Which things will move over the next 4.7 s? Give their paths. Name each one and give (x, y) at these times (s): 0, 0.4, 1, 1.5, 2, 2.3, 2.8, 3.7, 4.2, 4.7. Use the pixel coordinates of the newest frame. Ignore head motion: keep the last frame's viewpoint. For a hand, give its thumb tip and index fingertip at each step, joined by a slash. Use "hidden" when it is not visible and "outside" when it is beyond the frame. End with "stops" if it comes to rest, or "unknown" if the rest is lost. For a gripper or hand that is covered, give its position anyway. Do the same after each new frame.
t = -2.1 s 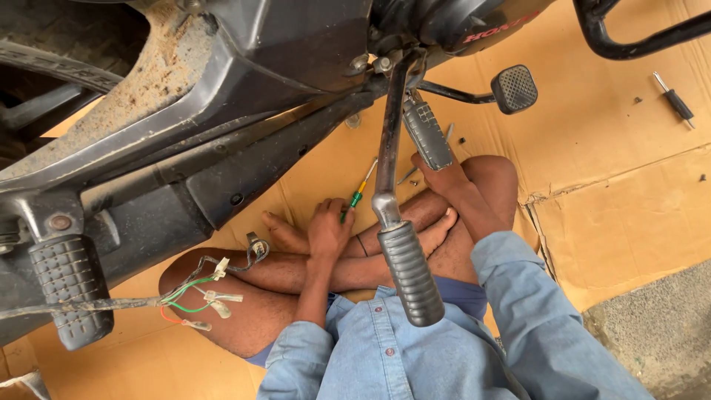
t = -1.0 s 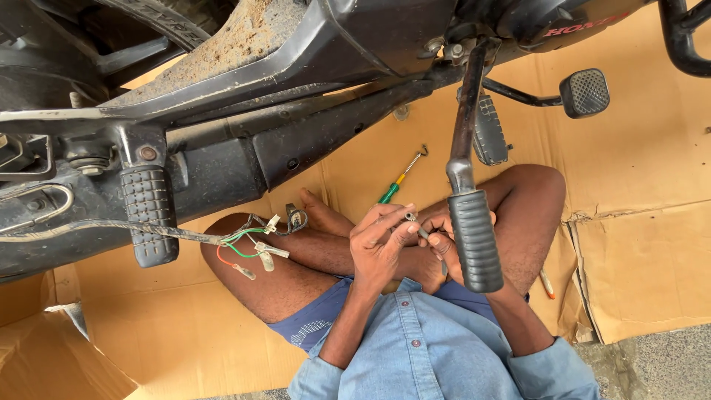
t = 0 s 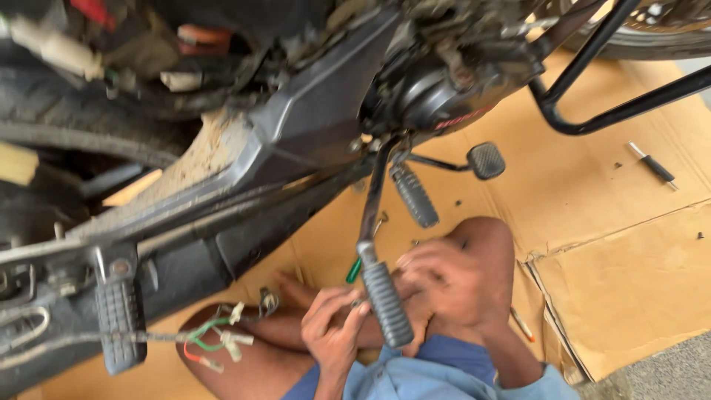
short grey rubber hose: (359, 304) (344, 315) (353, 311) (361, 309) (371, 307) (377, 306) (358, 302) (417, 279) (425, 274) (428, 271)
grey metal cover bracket marked 3A: hidden outside outside (507, 0) (482, 11) (460, 17) (428, 44) (422, 48) (426, 54) (441, 52)
left hand: (368, 304)/(358, 293) (353, 312)/(342, 303) (356, 311)/(347, 302) (372, 309)/(365, 300) (386, 309)/(380, 298) (383, 304)/(373, 294) (357, 296)/(354, 286) (424, 283)/(414, 274) (431, 275)/(422, 268) (435, 272)/(425, 265)
right hand: (411, 269)/(411, 261) outside unknown

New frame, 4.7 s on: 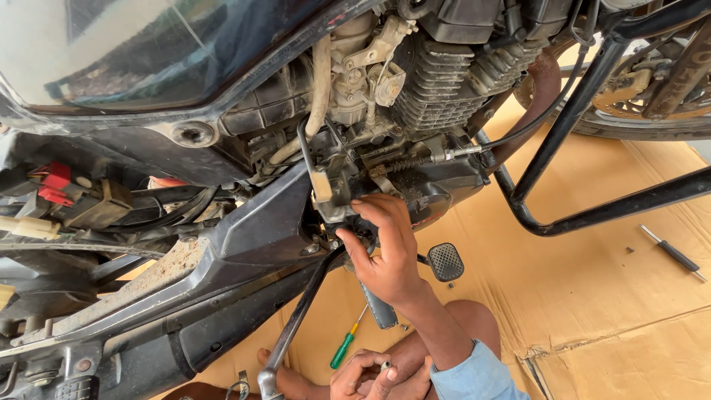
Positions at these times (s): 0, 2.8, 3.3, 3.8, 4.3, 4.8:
short grey rubber hose: (388, 367) hidden (324, 251) (307, 233) (304, 232) (317, 218)
grey metal cover bracket marked 3A: (336, 190) hidden (398, 118) (344, 164) (344, 164) (359, 150)
left hand: (393, 369)/(386, 359) (321, 129)/(330, 109) (309, 145)/(308, 136) (312, 148)/(290, 126) (292, 132)/(288, 128) (323, 128)/(329, 127)

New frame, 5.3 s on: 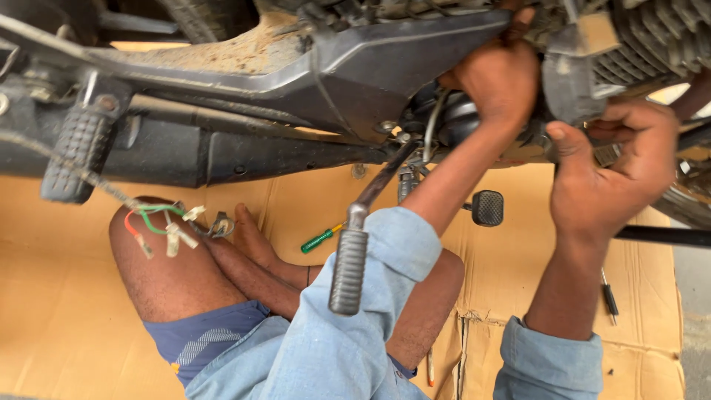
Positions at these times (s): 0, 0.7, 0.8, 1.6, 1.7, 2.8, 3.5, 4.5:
short grey rubber hose: (432, 120) (417, 129) (413, 124) (430, 128) (431, 130) (457, 140) hidden hidden
grey metal cover bracket marked 3A: (575, 76) (559, 84) (556, 79) (527, 83) (528, 82) (511, 93) stops
left hand: (522, 14)/(513, 8) (502, 21)/(490, 18) (503, 18)/(490, 12) (513, 54)/(516, 38) (513, 62)/(520, 38) (528, 86)/(524, 58) (497, 108)/(501, 95) (516, 99)/(518, 82)
right hand: (552, 135)/(596, 129) (533, 145)/(584, 131) (538, 148)/(576, 137) (523, 133)/(547, 135) (528, 135)/(552, 132) (536, 59)/(546, 55) (564, 40)/(566, 50) (544, 41)/(551, 55)

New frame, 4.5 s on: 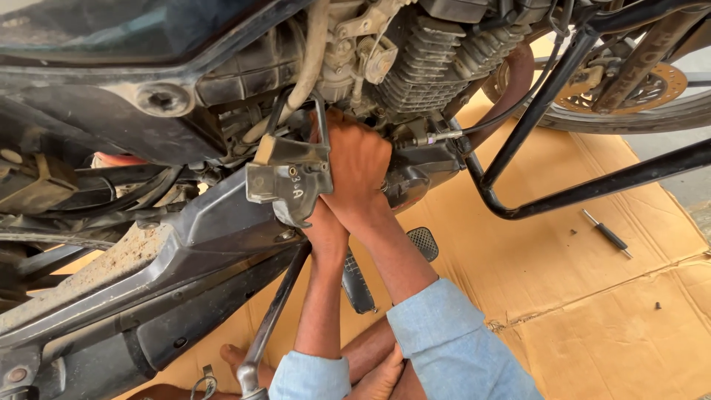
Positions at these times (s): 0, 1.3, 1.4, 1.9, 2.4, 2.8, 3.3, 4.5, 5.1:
left hand: (328, 171)/(321, 157) (348, 165)/(335, 144) (347, 149)/(336, 125) (359, 136)/(339, 123) (350, 125)/(335, 126) (351, 134)/(331, 124) (337, 177)/(333, 168) (337, 167)/(327, 136) (333, 171)/(336, 155)
right hand: (299, 134)/(320, 133) (348, 137)/(358, 139) (366, 144)/(367, 137) (379, 137)/(380, 135) (387, 136)/(387, 137) (382, 139)/(385, 139) (341, 151)/(359, 149) (313, 144)/(329, 145) (321, 127)/(342, 145)

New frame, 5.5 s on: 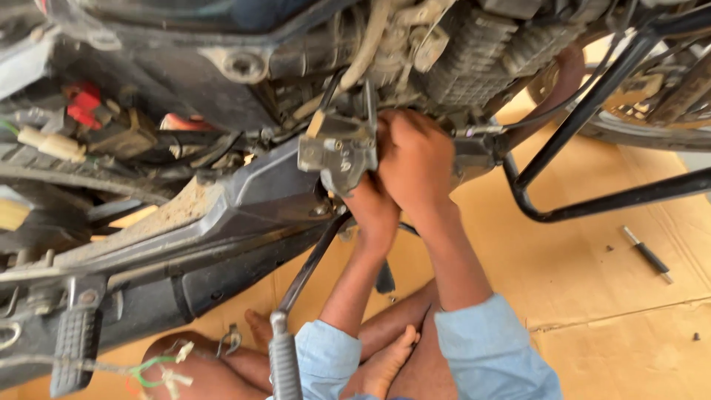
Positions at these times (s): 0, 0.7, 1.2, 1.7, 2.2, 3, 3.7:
short grey rubber hose: hidden (362, 207) (368, 204) (369, 197) (376, 194) (377, 199) (464, 281)
left hand: (386, 160)/(374, 139) (364, 229)/(370, 221) (372, 225)/(373, 219) (375, 232)/(373, 226) (364, 236)/(367, 230) (342, 281)/(346, 274) (282, 358)/(285, 344)
right hand: (383, 137)/(376, 121) (399, 245)/(400, 239) (389, 216)/(390, 208) (373, 210)/(377, 208) (382, 207)/(372, 218) (378, 208)/(388, 206) (465, 295)/(461, 293)

